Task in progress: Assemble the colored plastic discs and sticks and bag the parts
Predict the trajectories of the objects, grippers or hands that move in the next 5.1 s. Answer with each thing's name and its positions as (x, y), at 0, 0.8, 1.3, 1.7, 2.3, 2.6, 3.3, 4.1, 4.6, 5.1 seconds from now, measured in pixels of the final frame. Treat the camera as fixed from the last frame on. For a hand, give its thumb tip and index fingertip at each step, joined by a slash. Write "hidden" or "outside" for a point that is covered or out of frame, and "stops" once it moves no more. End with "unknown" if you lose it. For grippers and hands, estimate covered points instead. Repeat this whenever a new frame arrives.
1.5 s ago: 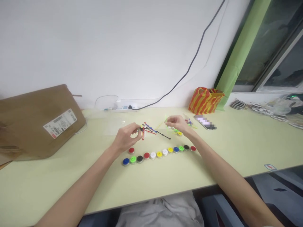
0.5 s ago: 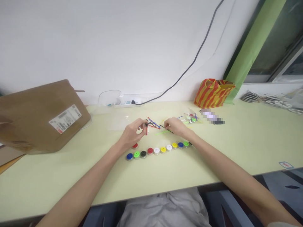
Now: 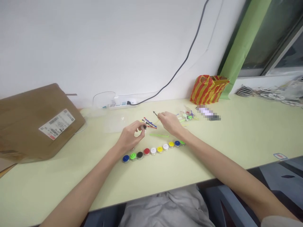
black plastic disc: (144, 127) (148, 128) (148, 132) (148, 128) (185, 132) (186, 132) stops
black plastic stick: (156, 115) (152, 128) (148, 131) (146, 126) (185, 132) stops
red plastic disc: (131, 147) (131, 147) (131, 147) (131, 147) (131, 147) (131, 147) (131, 146) (134, 130) (143, 128) (147, 130)
left hand: (143, 130)/(147, 127) (148, 130)/(150, 129) (148, 133)/(152, 134) (148, 132)/(149, 129) (135, 127)/(140, 126) (135, 132)/(138, 134) (136, 147)/(126, 147) (142, 133)/(140, 130) (147, 130)/(148, 127) (151, 133)/(152, 132)
right hand: (161, 118)/(159, 120) (149, 127)/(151, 127) (150, 133)/(153, 129) (150, 128)/(148, 128) (186, 133)/(186, 133) (186, 132)/(186, 130) (177, 126)/(181, 125) (148, 126)/(150, 127) (148, 123)/(150, 126) (148, 129)/(150, 131)

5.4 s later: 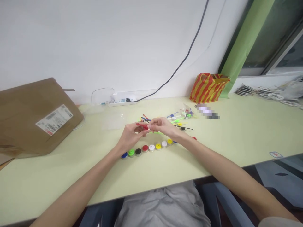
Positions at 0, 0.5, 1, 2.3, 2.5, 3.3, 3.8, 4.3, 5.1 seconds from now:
red plastic disc: (145, 127) hidden hidden (170, 125) (178, 130) (184, 131) hidden hidden hidden
red plastic stick: (143, 125) (145, 127) (145, 127) (168, 123) (178, 129) (185, 130) hidden hidden hidden
left hand: (150, 130)/(150, 127) (150, 129)/(149, 128) (149, 129)/(149, 129) (143, 126)/(144, 116) (142, 126)/(143, 116) (142, 126)/(144, 116) (141, 127)/(145, 124) (136, 127)/(140, 128) (127, 154)/(130, 145)
right hand: (146, 127)/(149, 129) (145, 128)/(149, 130) (144, 129)/(149, 130) (171, 125)/(171, 126) (180, 132)/(180, 132) (185, 133)/(185, 127) (171, 122)/(165, 124) (160, 132)/(159, 131) (162, 125)/(161, 127)

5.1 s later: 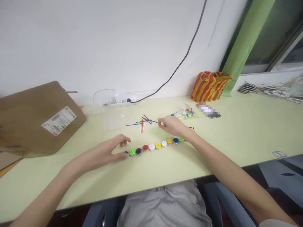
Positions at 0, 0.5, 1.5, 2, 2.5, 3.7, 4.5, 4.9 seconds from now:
blue plastic disc: (126, 153) (121, 122) (131, 115) (134, 122) (137, 121) (117, 160) stops
small clear plastic bag: (115, 120) (115, 120) (115, 120) (115, 120) (115, 120) (115, 120) (116, 121) (118, 113)
left hand: (128, 153)/(131, 144) (124, 125)/(119, 124) (136, 117)/(136, 117) (139, 123)/(139, 120) (139, 124)/(141, 118) (116, 162)/(123, 150) (107, 148)/(113, 139) (108, 107)/(127, 110)
right hand: (162, 125)/(161, 127) (170, 116)/(168, 117) (175, 123)/(173, 123) (153, 121)/(152, 120) (150, 120)/(151, 120) (168, 116)/(166, 118) (129, 118)/(129, 121) (137, 118)/(134, 120)

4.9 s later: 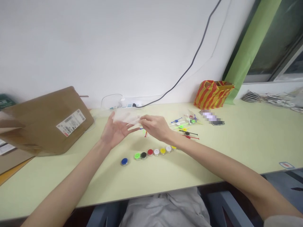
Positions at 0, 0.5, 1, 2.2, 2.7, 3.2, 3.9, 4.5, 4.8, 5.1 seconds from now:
red plastic disc: (188, 137) (188, 137) (188, 137) (188, 137) (188, 137) (188, 137) (188, 137) (189, 137) (176, 125) (158, 128)
red plastic stick: (191, 137) (191, 137) (191, 137) (191, 137) (191, 137) (191, 137) (191, 137) (188, 137) (174, 126) (156, 129)
small clear plastic bag: (127, 117) (142, 123) (147, 127) (146, 128) (146, 130) (144, 132) (144, 133) (142, 131) stops
left hand: (118, 112)/(135, 115) (138, 130)/(144, 116) (143, 134)/(151, 119) (142, 135)/(146, 115) (136, 131)/(148, 116) (146, 136)/(152, 118) (145, 134)/(148, 116) (146, 133)/(149, 115) (144, 131)/(148, 116) (143, 132)/(147, 116)
right hand: (144, 122)/(140, 124) (160, 123)/(149, 113) (167, 125)/(154, 123) (158, 128)/(148, 125) (156, 131)/(152, 134) (152, 146)/(143, 140) (154, 141)/(148, 138) (192, 140)/(195, 141) (178, 130)/(182, 132) (159, 127)/(162, 131)

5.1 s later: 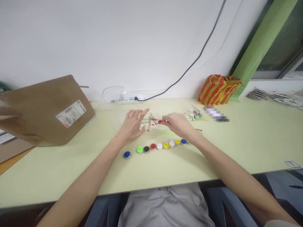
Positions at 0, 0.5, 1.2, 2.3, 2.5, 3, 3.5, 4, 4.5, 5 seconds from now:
black plastic disc: (191, 128) (191, 128) (191, 128) (162, 117) (156, 123) (151, 121) (150, 122) hidden hidden hidden
black plastic stick: (197, 130) (197, 130) (197, 130) (163, 118) (156, 122) (154, 121) (154, 121) hidden hidden hidden
red plastic disc: (160, 122) (147, 124) (140, 124) (145, 128) (146, 129) (148, 128) (148, 129) (140, 124) (141, 125) (144, 126)
red plastic stick: (160, 122) (148, 124) (143, 123) (147, 127) (149, 129) (147, 127) (145, 126) (143, 124) (144, 126) (146, 126)
yellow disc with stick: (188, 125) (188, 125) (188, 125) (188, 125) (188, 125) (188, 125) (188, 125) (188, 125) (188, 125) (175, 115)
left hand: (144, 126)/(150, 109) (150, 126)/(155, 109) (143, 121)/(145, 106) (148, 126)/(150, 108) (149, 127)/(153, 109) (151, 127)/(156, 111) (153, 128)/(157, 111) (145, 123)/(146, 105) (146, 123)/(146, 105) (148, 125)/(149, 107)
right hand: (161, 120)/(165, 125) (157, 124)/(151, 125) (191, 122)/(192, 122) (168, 116)/(166, 119) (162, 121)/(160, 122) (161, 120)/(156, 121) (157, 122)/(157, 127) (174, 109)/(172, 111) (194, 125)/(191, 122) (178, 118)/(178, 120)

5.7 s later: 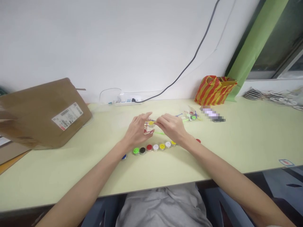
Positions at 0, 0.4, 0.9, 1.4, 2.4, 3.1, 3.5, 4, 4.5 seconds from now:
yellow disc with stick: (151, 124) (148, 125) (149, 124) (146, 125) (145, 121) (141, 122) stops
green disc with stick: (181, 123) (181, 123) (181, 123) (181, 123) (181, 123) (181, 123) (181, 123) (170, 112) (166, 114)
left hand: (151, 130)/(153, 113) (152, 131)/(155, 116) (153, 131)/(155, 116) (147, 126)/(152, 112) (143, 125)/(149, 109) (140, 126)/(145, 109) (142, 126)/(145, 111) (142, 126)/(144, 114) (143, 127)/(143, 113)
right hand: (157, 121)/(159, 125) (155, 124)/(154, 129) (155, 123)/(155, 128) (157, 121)/(156, 120) (160, 111)/(162, 114) (185, 111)/(183, 114) (186, 122)/(183, 122) (175, 112)/(173, 113) (172, 110)/(168, 112)

